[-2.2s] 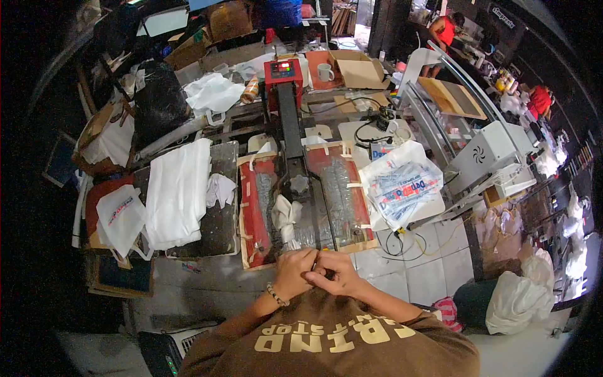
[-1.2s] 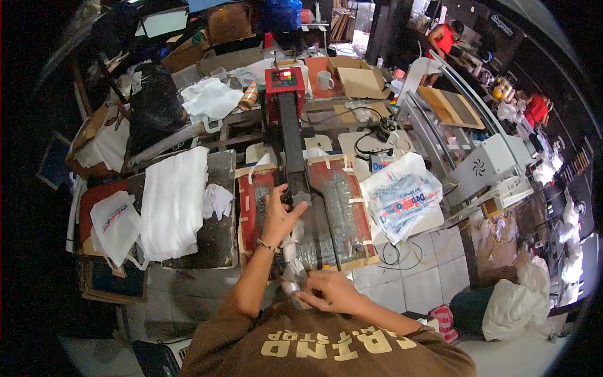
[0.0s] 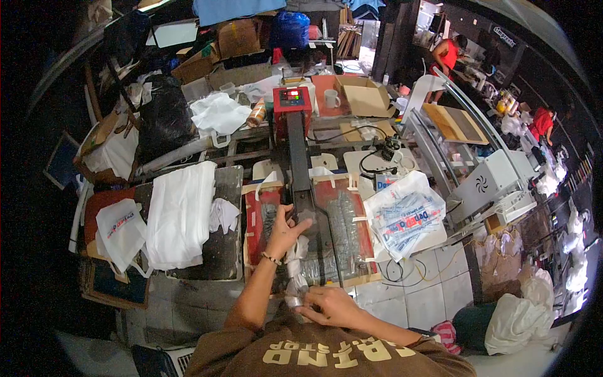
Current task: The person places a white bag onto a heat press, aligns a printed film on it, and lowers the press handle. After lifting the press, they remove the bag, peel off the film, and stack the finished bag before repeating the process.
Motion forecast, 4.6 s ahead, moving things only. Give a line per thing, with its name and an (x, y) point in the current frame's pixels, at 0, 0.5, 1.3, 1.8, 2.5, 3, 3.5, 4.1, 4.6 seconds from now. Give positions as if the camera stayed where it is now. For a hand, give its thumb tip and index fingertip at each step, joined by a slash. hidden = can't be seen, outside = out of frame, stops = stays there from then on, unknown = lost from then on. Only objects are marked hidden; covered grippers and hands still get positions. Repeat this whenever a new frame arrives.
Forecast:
heat press upper platen with handle: (310, 232) (310, 231) (308, 234) (302, 199) (290, 125) stops
white printed tote bag: hidden hidden hidden (308, 249) (203, 220) (116, 225) (123, 233) stops
white tote bag: (181, 215) (181, 215) (181, 215) (181, 215) (181, 215) (181, 215) (180, 215) (296, 252) (315, 237)
left hand: (310, 219)/(293, 206) (310, 219)/(293, 207) (304, 207)/(287, 196) unknown
right hand: (300, 309)/(311, 304) (300, 310)/(310, 303) (294, 330)/(316, 311) unknown

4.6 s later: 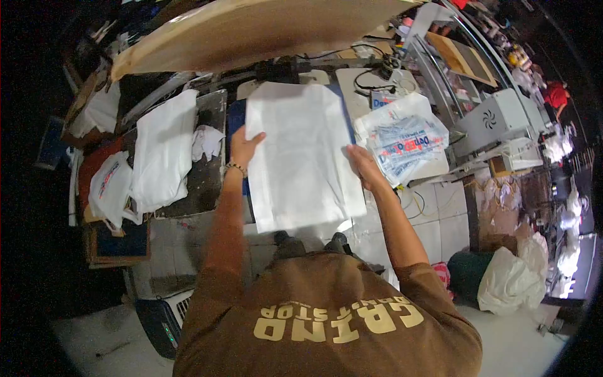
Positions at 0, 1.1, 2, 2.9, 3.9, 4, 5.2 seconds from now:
clear logo transfer film: hidden (402, 145) (407, 144) (334, 138) (283, 152) (265, 156) (294, 140)
clear logo transfer film: hidden hidden hidden hidden (385, 143) (398, 132) (405, 138)
left hand: (264, 132)/(257, 128) (253, 194)/(254, 193) (281, 181)/(263, 161) (315, 137)/(305, 137) (253, 140)/(253, 127) (246, 132)/(252, 120) (264, 107)/(283, 95)
right hand: (349, 148)/(346, 152) (339, 207)/(339, 196) (377, 161)/(386, 149) (309, 158)/(311, 153) (408, 145)/(412, 141) (416, 139)/(419, 136) (298, 165)/(296, 146)

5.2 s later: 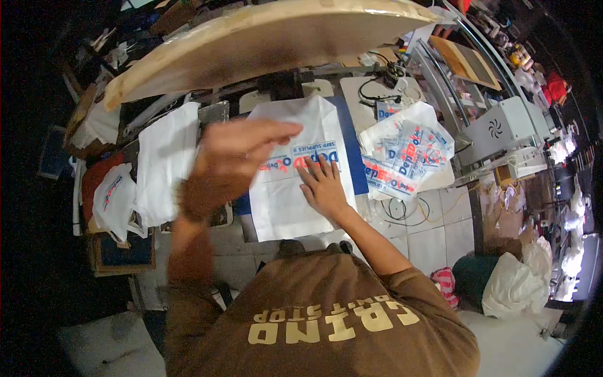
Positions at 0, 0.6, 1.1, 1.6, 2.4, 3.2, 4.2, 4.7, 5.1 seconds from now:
heat press upper platen with handle: (269, 45) (290, 98) (307, 142) (325, 168) (316, 166) (348, 155) stops
clear logo transfer film: (410, 151) (410, 151) (410, 151) (410, 151) (410, 151) (410, 151) (435, 165) (443, 190) (421, 195)
clear logo transfer film: (388, 180) (388, 180) (388, 180) (388, 180) (388, 180) (388, 173) (407, 149) (414, 152) (414, 152)

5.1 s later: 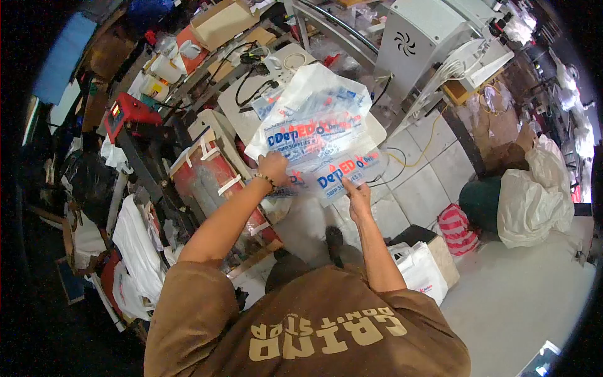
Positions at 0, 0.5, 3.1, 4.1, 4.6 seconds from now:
heat press upper platen with handle: (215, 193) (215, 193) (114, 182) (106, 172) (106, 172)
white tote bag: hidden hidden (188, 237) (118, 295) (129, 292)
clear logo transfer film: (349, 172) (364, 146) hidden (310, 138) (314, 139)
clear logo transfer film: (292, 180) (303, 165) hidden hidden hidden
left hand: (288, 183)/(283, 163) (310, 120)/(305, 101) (175, 262)/(175, 264) (118, 273)/(115, 272) (186, 235)/(182, 230)
right hand: (343, 180)/(346, 173) (361, 160)/(379, 143) unknown

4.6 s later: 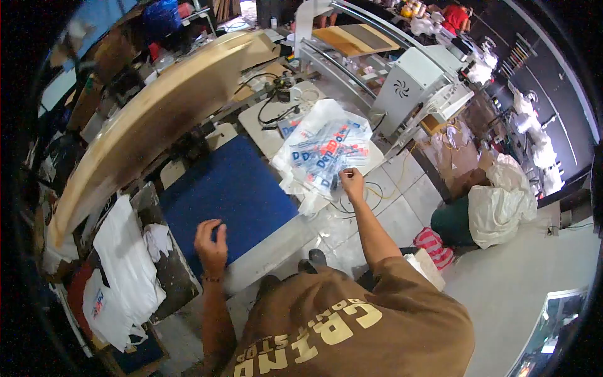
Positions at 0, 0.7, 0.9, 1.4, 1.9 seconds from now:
clear logo transfer film: (328, 158) (331, 157) (332, 155) (336, 158) (343, 159)
left hand: (223, 224)/(219, 219) (332, 153)/(312, 137) (331, 153)/(309, 138) (335, 155)/(330, 146) (342, 158)/(336, 142)
right hand: (338, 171)/(343, 169) (345, 169)/(353, 169) (343, 171)/(354, 167) stops

